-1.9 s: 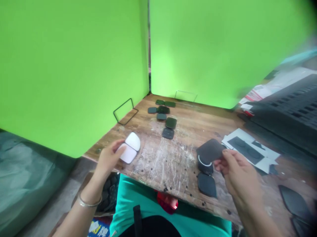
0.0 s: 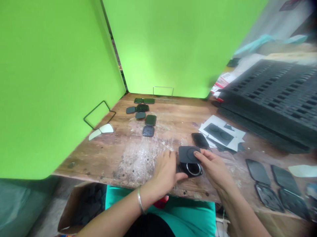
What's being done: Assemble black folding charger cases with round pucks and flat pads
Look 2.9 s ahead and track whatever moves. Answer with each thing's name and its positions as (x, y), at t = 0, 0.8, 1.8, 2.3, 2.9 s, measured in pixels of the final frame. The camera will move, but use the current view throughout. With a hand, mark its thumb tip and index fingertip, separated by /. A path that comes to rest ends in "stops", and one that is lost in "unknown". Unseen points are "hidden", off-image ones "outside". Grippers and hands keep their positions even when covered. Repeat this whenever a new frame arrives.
flat black pad with embossed circle: (190, 155) (169, 175) (169, 177) (168, 176) (167, 168)
black folding charger case with white ring: (185, 171) (160, 185) (160, 186) (160, 186) (162, 178)
left hand: (184, 175)/(178, 155) (161, 183)/(170, 175) (161, 184)/(170, 177) (162, 178)/(169, 175) (162, 170)/(168, 164)
right hand: (194, 152)/(194, 156) (172, 169)/(178, 175) (169, 170)/(177, 176) (170, 169)/(175, 175) (179, 169)/(174, 162)

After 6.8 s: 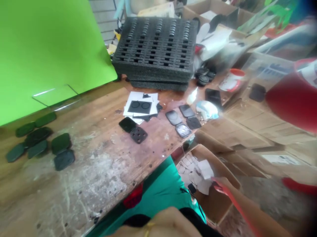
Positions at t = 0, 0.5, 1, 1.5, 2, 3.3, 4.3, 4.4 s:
black folding charger case: (63, 151) (63, 151) (63, 151) (85, 160) (87, 167) (110, 166) (108, 164) (105, 170)
black folding charger case: (26, 145) (26, 145) (26, 145) (26, 145) (17, 155) (74, 192) stops

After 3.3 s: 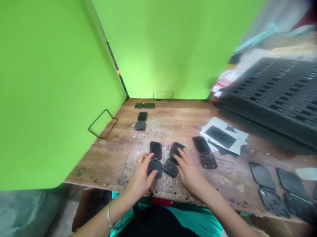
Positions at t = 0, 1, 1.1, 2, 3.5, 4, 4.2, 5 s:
black folding charger case: (173, 160) (180, 160) (175, 162) (174, 165) (170, 162) (171, 166) stops
black folding charger case: (142, 121) (142, 121) (142, 121) (142, 121) (142, 121) (141, 121) (140, 122) (141, 161)
black folding charger case with holes: (205, 153) (205, 153) (205, 153) (199, 154) (186, 171) stops
left hand: (153, 169)/(154, 155) (158, 171)/(159, 160) (158, 171)/(159, 160) (178, 173)/(178, 158) (173, 169)/(178, 156) (144, 125)/(141, 120) (137, 129)/(139, 124) (147, 167)/(150, 154)
right hand: (179, 165)/(173, 156) (181, 156)/(178, 145) (183, 154)/(179, 144) (197, 157)/(194, 149) (175, 160)/(176, 145) (188, 165)/(183, 157) (190, 165)/(185, 158) (173, 165)/(169, 152)

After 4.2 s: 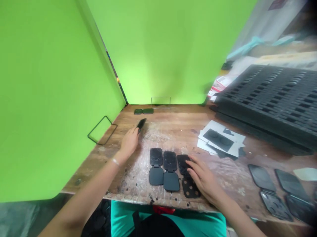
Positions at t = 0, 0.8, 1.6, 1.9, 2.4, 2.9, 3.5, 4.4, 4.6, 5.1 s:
black folding charger case: (140, 128) (141, 167) (139, 170) stops
black folding charger case: (144, 111) (144, 111) (144, 111) (143, 111) (140, 116) (123, 139) (121, 172) (127, 169) stops
white glue squeeze bottle: (306, 174) (306, 174) (306, 174) (306, 174) (306, 174) (306, 174) (306, 174) (306, 174) (306, 174) outside
left hand: (136, 135)/(139, 130) (147, 173)/(150, 160) (153, 146)/(153, 135) (148, 117)/(147, 112) (142, 120)/(140, 116) (126, 137)/(126, 128) (122, 170)/(121, 159) (163, 173)/(165, 162) (172, 178)/(173, 167) (180, 180)/(179, 167)
right hand: (190, 170)/(185, 162) (173, 170)/(169, 157) (198, 175)/(196, 160) (197, 180)/(196, 166) (197, 180)/(195, 168) (197, 181)/(195, 168) (198, 181)/(196, 168) (185, 172)/(183, 159) (187, 171)/(186, 158) (308, 173)/outside

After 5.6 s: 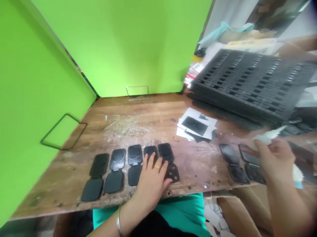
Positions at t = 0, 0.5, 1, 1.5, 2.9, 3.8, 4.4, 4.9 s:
white glue squeeze bottle: (227, 142) (183, 143) (175, 142) (172, 139) (165, 144) (163, 141) (158, 142) (147, 145)
left hand: (171, 179)/(167, 162) (171, 180)/(167, 163) (172, 179)/(168, 163) (172, 179)/(168, 163) (172, 178)/(168, 163) (155, 176)/(153, 162) (158, 176)/(154, 163) (158, 176)/(154, 163)

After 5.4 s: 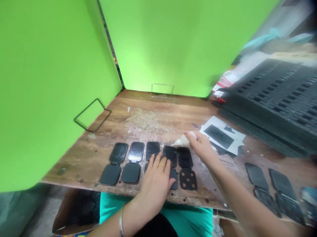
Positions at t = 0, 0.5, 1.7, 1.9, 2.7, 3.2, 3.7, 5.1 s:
white glue squeeze bottle: (184, 140) (165, 136) (163, 136) (160, 137) (145, 143) (139, 138) (137, 138) (128, 137)
left hand: (173, 177)/(170, 161) (156, 176)/(156, 164) (156, 176)/(156, 164) (147, 174)/(147, 161) (140, 175)/(139, 164) (140, 174)/(139, 164) (118, 174)/(118, 162) (118, 175)/(118, 164)
right hand: (185, 133)/(187, 141) (165, 130)/(169, 138) (162, 130)/(169, 136) (160, 129)/(164, 138) (140, 140)/(149, 144) (136, 135)/(142, 137) (135, 132)/(141, 138) (125, 131)/(132, 135)

